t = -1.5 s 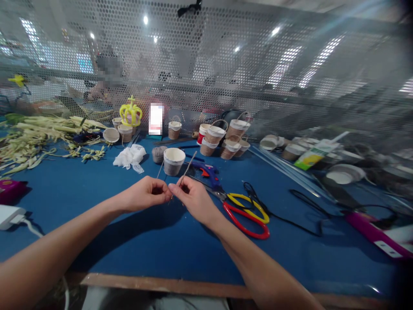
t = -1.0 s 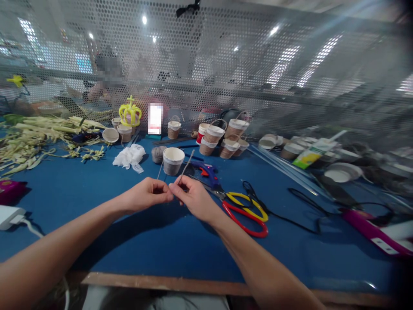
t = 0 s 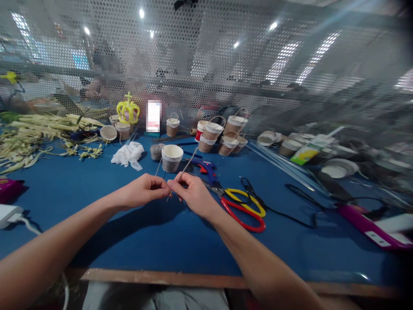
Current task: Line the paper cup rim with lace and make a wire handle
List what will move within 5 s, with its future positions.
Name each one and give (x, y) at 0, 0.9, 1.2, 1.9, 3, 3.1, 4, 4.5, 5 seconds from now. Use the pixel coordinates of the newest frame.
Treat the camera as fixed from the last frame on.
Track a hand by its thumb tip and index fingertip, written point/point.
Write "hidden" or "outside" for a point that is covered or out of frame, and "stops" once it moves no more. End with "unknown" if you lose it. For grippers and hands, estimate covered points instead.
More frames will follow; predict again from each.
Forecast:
thin twine-wrapped wire: (182, 173) (181, 172) (180, 173) (179, 164) (179, 167) (180, 167) (158, 157) (147, 154) (142, 152)
gray twine strand: (158, 169) (158, 170) (159, 170) (159, 164) (158, 166) (158, 166) (150, 163) (158, 160) (157, 157)
left hand: (172, 191)/(165, 200) (173, 198)/(168, 202) (174, 198)/(168, 202) (170, 187)/(163, 193) (173, 190)/(166, 196) (173, 187)/(166, 195) (167, 173)/(166, 179) (164, 173)/(162, 178) (161, 165)/(158, 168)
right hand: (168, 180)/(173, 189) (171, 176)/(176, 184) (170, 176)/(176, 186) (167, 179)/(168, 181) (167, 181)/(172, 188) (168, 180)/(172, 186) (165, 182)/(167, 184) (178, 169)/(176, 173) (204, 169)/(206, 166)

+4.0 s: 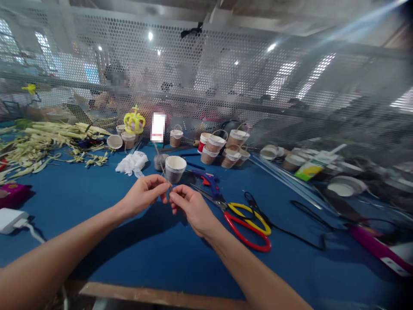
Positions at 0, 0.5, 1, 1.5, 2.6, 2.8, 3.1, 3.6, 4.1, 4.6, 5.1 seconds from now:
thin twine-wrapped wire: (162, 169) (152, 165) (148, 163) (147, 158) (144, 166) stops
blue hot glue gun: (210, 180) (210, 180) (209, 176) (220, 163) (194, 187) stops
gray twine strand: (155, 174) (162, 172) (162, 169) (163, 168) (161, 171) stops
left hand: (171, 185)/(169, 191) (168, 185)/(165, 189) (166, 176)/(162, 180) (165, 168)/(160, 172) (159, 175)/(157, 179) stops
right hand: (169, 194)/(170, 196) (182, 181)/(179, 184) (207, 181)/(208, 179) (214, 171)/(214, 174) (187, 195)/(189, 208) (188, 196)/(190, 209) (187, 195)/(191, 209) (188, 196)/(193, 212) (189, 197)/(195, 213) (187, 196)/(191, 209) (188, 196)/(193, 212)

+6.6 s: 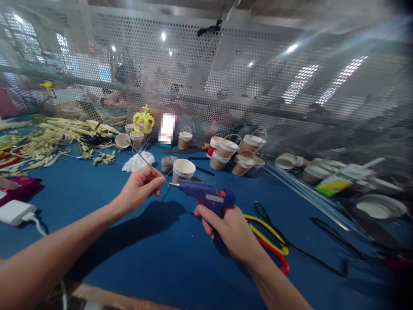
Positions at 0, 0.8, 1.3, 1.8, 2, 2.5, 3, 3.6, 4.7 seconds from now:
thin twine-wrapped wire: (152, 168) (151, 168) (157, 173) (173, 191) (182, 194) (197, 211) (206, 204) (205, 204) (202, 201)
blue hot glue gun: (209, 195) (232, 180) (225, 178) (228, 194) stops
gray twine strand: (168, 176) (168, 175) (169, 175) (168, 185) (170, 185) (170, 187) (169, 183) stops
left hand: (167, 179)/(162, 182) (166, 178)/(161, 182) (171, 189)/(166, 192) (183, 215)/(174, 218) (187, 221)/(176, 227) (193, 241)/(186, 247) (186, 222)/(185, 225) (185, 224)/(178, 231) (184, 224)/(181, 226)
right hand: (198, 204)/(198, 221) (220, 189)/(222, 193) (221, 181)/(229, 190) (184, 197)/(179, 188) (176, 207)/(170, 198) (192, 236)/(188, 233) (195, 214)/(197, 218) (188, 213)/(194, 216) (185, 211)/(193, 218)

